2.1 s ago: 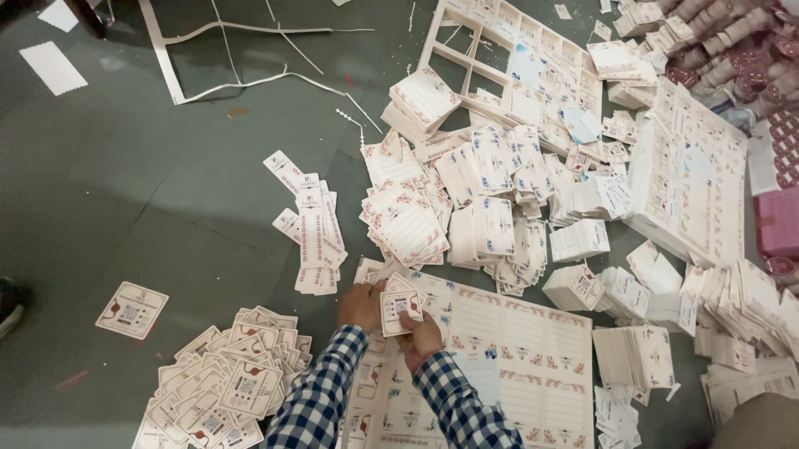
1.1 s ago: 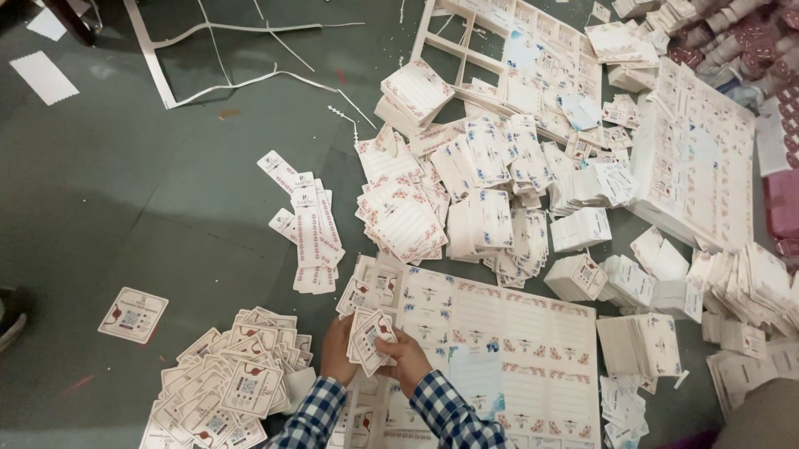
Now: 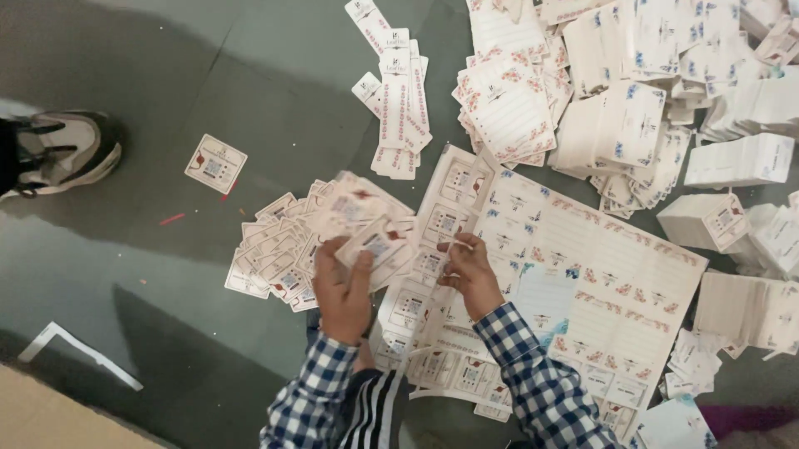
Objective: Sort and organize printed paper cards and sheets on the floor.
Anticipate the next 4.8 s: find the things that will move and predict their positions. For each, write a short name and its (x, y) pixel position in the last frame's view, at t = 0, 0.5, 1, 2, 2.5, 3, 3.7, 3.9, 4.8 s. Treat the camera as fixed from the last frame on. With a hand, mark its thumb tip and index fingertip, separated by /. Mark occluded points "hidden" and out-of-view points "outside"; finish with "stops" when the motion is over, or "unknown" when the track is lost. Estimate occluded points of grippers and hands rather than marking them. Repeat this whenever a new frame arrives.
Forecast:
bunch of square QR-code cards: (368, 229) (339, 254) stops
large die-cut printed card sheet: (549, 299) (555, 301) (574, 316) (565, 315) (570, 310) (572, 309) (574, 312) (574, 306) (550, 322)
white cards with blue floral corners: (518, 203) (518, 203) (518, 203) (542, 217) (562, 213) (575, 208) (554, 222) (561, 214) (472, 249)
light blue floral card: (546, 303) (546, 303) (556, 305) (579, 308) (584, 306) (586, 305) (585, 315) (592, 307) hidden
left hand: (366, 257)/(351, 244) (435, 253)/(416, 225) (489, 235)/(504, 210) (536, 256)/(539, 236) (543, 219)/(544, 221) (555, 234)/(562, 203) (559, 253)/(536, 253) (554, 243)/(532, 232) (453, 258)/(451, 257)
right hand: (452, 251)/(454, 238) (434, 274)/(451, 242) (513, 260)/(515, 245) (566, 220)/(571, 239) (564, 232)/(568, 241) (575, 239)/(575, 245) (593, 257)/(586, 250) (616, 247)/(604, 241) (518, 245)/(524, 240)

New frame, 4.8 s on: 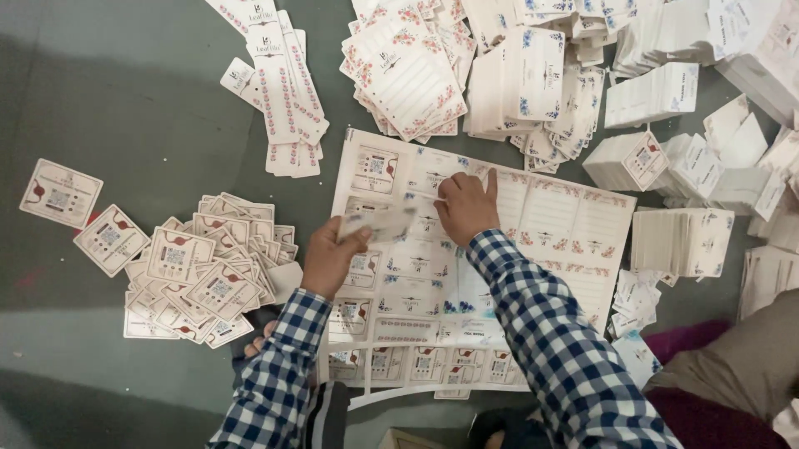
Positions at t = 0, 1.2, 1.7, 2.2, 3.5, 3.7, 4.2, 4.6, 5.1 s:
large die-cut printed card sheet: (481, 277) (485, 281) (496, 271) (513, 283) (500, 276) (504, 271) (514, 269) (504, 268) (488, 273)
white cards with blue floral corners: (377, 224) (414, 256) (417, 215) (415, 214) (410, 203) (420, 193) (418, 214) (459, 255) (443, 245)
single white card with blue flowers: hidden hidden (453, 270) (438, 263) (432, 254) (437, 250) (444, 250) (472, 262) hidden
left hand: (368, 232)/(367, 231) (381, 247)/(400, 232) (390, 220)/(401, 223) (425, 252)/(411, 245) (414, 238)/(415, 219) (418, 234)/(419, 223) (390, 239)/(388, 237) (460, 287)/(460, 255) (443, 273)/(435, 273)
right hand: (439, 204)/(444, 197) (421, 288)/(442, 247) (455, 290)/(471, 257) (465, 288)/(467, 262) (467, 281)/(462, 278) (471, 271)/(466, 267) (476, 267)/(471, 264) (476, 271)/(470, 267) (471, 278)/(471, 275)

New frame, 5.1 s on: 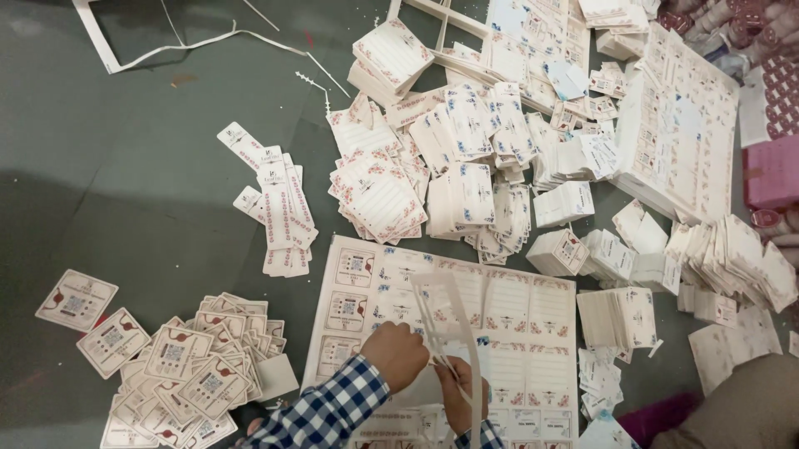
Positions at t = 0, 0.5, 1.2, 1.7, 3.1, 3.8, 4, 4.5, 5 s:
large die-cut printed card sheet: (456, 359) (492, 361) (493, 366) (491, 377) (458, 384) (471, 391) (459, 387) (422, 402) (458, 392)
white cards with blue floral corners: (411, 335) (397, 328) (407, 357) (406, 356) (465, 194) stops
lined cards with pink floral borders: hidden hidden hidden hidden hidden (586, 419) (575, 413) (536, 394) (544, 393)
light blue floral card: hidden hidden hidden hidden hidden (491, 401) (481, 390) (444, 381) (456, 379)
left hand: (413, 362)/(405, 363) (381, 325)/(378, 310) (395, 354)/(386, 348) (390, 353)/(381, 344) (466, 342)/(448, 315) (350, 412)/(347, 389) (340, 380)/(333, 359) (299, 364)/(287, 334) (360, 331)/(347, 287)
right hand: (440, 365)/(441, 362) (454, 354)/(451, 345) (459, 337)/(450, 334) (457, 338)/(450, 333) (430, 374)/(449, 354) outside/(430, 414) outside/(463, 439) outside outside

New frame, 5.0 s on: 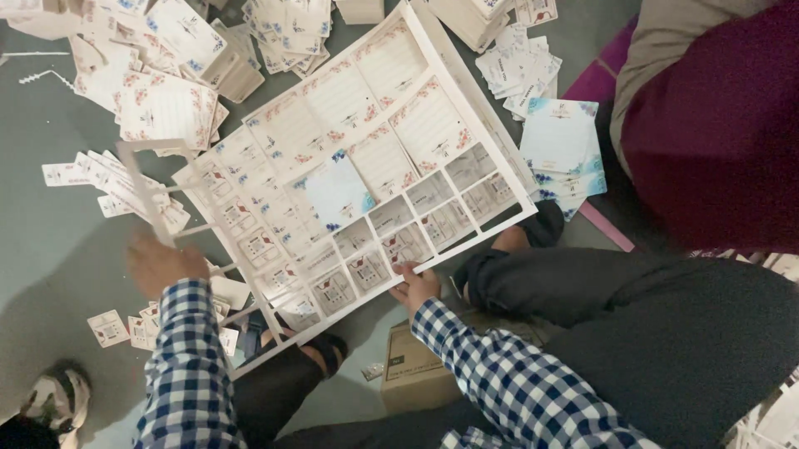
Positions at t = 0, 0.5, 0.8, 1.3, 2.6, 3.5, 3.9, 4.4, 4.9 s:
large die-cut printed card sheet: (350, 200) (347, 184) (341, 178) (344, 175) (343, 176) (343, 174) (352, 174) (343, 181) (358, 183)
lined cards with pink floral borders: (431, 125) (437, 120) (430, 119) (422, 118) (390, 120) (329, 149) (329, 30) (365, 73) (388, 88)
light blue floral card: (337, 192) (340, 185) (324, 171) (319, 161) (316, 154) (288, 151) (293, 155) (299, 159) (306, 156)
left hand: (195, 244)/(144, 230) (383, 238)/(388, 217) (357, 242)/(363, 218) (369, 264)/(376, 238) (401, 152)/(391, 135) (321, 163)/(313, 158) (317, 80)/(326, 43) (390, 128)/(397, 110) (378, 91)/(370, 43)
right hand: (406, 263)/(404, 263) (417, 235)/(411, 212) (519, 168)/(525, 171) (451, 113)/(451, 121) (430, 107)/(425, 102) (414, 88)/(422, 90) (408, 106)/(399, 102) (400, 173)/(389, 166) (400, 171)/(381, 154)

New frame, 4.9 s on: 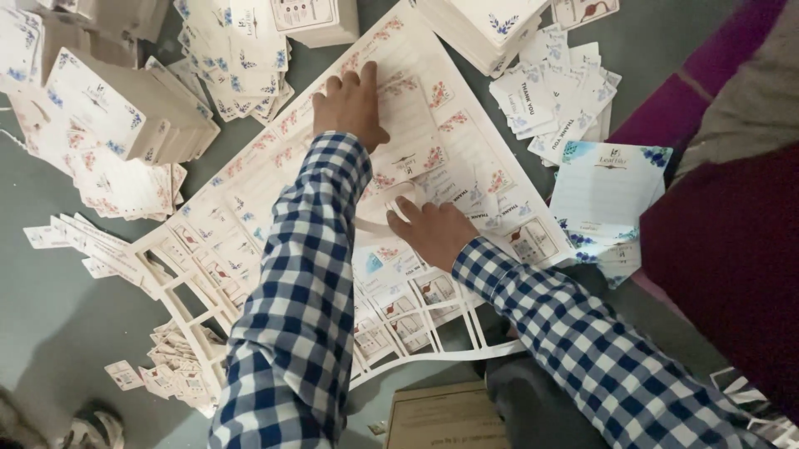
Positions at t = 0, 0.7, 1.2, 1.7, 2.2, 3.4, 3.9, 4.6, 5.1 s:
large die-cut printed card sheet: (362, 262) (356, 278) (346, 286) (343, 283) (340, 284) (337, 292) (308, 307) (307, 315) (296, 312)
lined cards with pink floral borders: (397, 131) (379, 124) (386, 136) (392, 151) (371, 172) (157, 60) (201, 164) (74, 127) (339, 200)
single lined card with pink flowers: hidden hidden hidden hidden hidden (321, 223) (289, 232) (325, 164) (325, 164)
light blue floral card: (295, 236) (303, 245) (303, 268) (302, 275) (316, 272) (314, 271) (291, 285) (287, 268) (287, 268)
left hand: (383, 138)/(369, 71) (354, 138)/(361, 110) (363, 151)/(368, 123) (363, 175)/(377, 152) (347, 182)/(362, 164) (195, 94)/(208, 76) (200, 223)/(216, 194) (73, 160)/(90, 137) (308, 212)/(310, 185)
right hand: (417, 236)/(393, 214) (416, 215)/(411, 191) (376, 233)/(387, 196) (370, 228)/(375, 201) (372, 224)/(372, 206) (394, 237)/(390, 222) (391, 238)/(366, 192) (412, 284)/(389, 266) (395, 251)/(373, 207)

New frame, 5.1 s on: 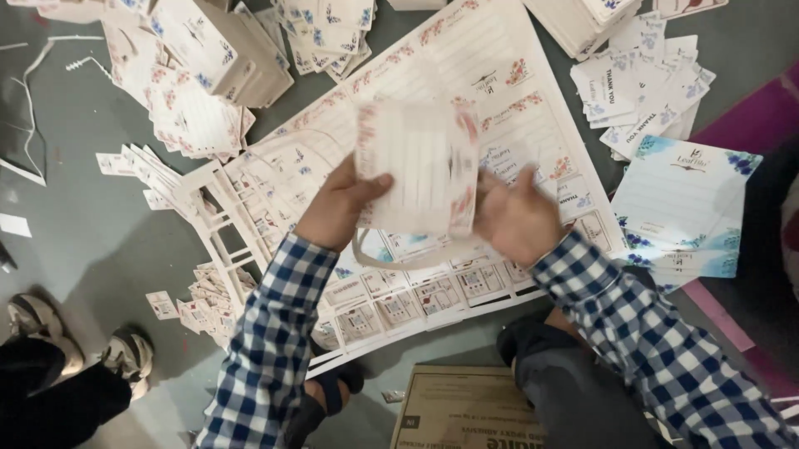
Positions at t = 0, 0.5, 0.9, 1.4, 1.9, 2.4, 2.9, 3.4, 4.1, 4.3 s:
large die-cut printed card sheet: (356, 274) (352, 257) (358, 249) (347, 245) stops
lined cards with pink floral borders: (416, 168) (478, 147) (501, 208) (482, 218) (482, 223) (485, 223) (487, 226) (486, 228) (492, 224) (491, 224)
left hand: (385, 175)/(387, 150) (434, 174)/(427, 170) (451, 191)/(447, 182) (434, 178)/(432, 178) (436, 188)/(428, 189) (435, 189)/(431, 190) (435, 200)/(426, 204) (433, 200)/(429, 202) (422, 211)/(416, 219) (426, 206)/(419, 212)
right hand: (465, 230)/(445, 182) (503, 176)/(489, 170) (527, 183)/(509, 173) (505, 197)/(495, 187) (499, 202)/(495, 192) (505, 201)/(499, 191) (502, 210)/(499, 203) (504, 210)/(500, 201) (516, 209)/(511, 198) (514, 211)/(511, 200)

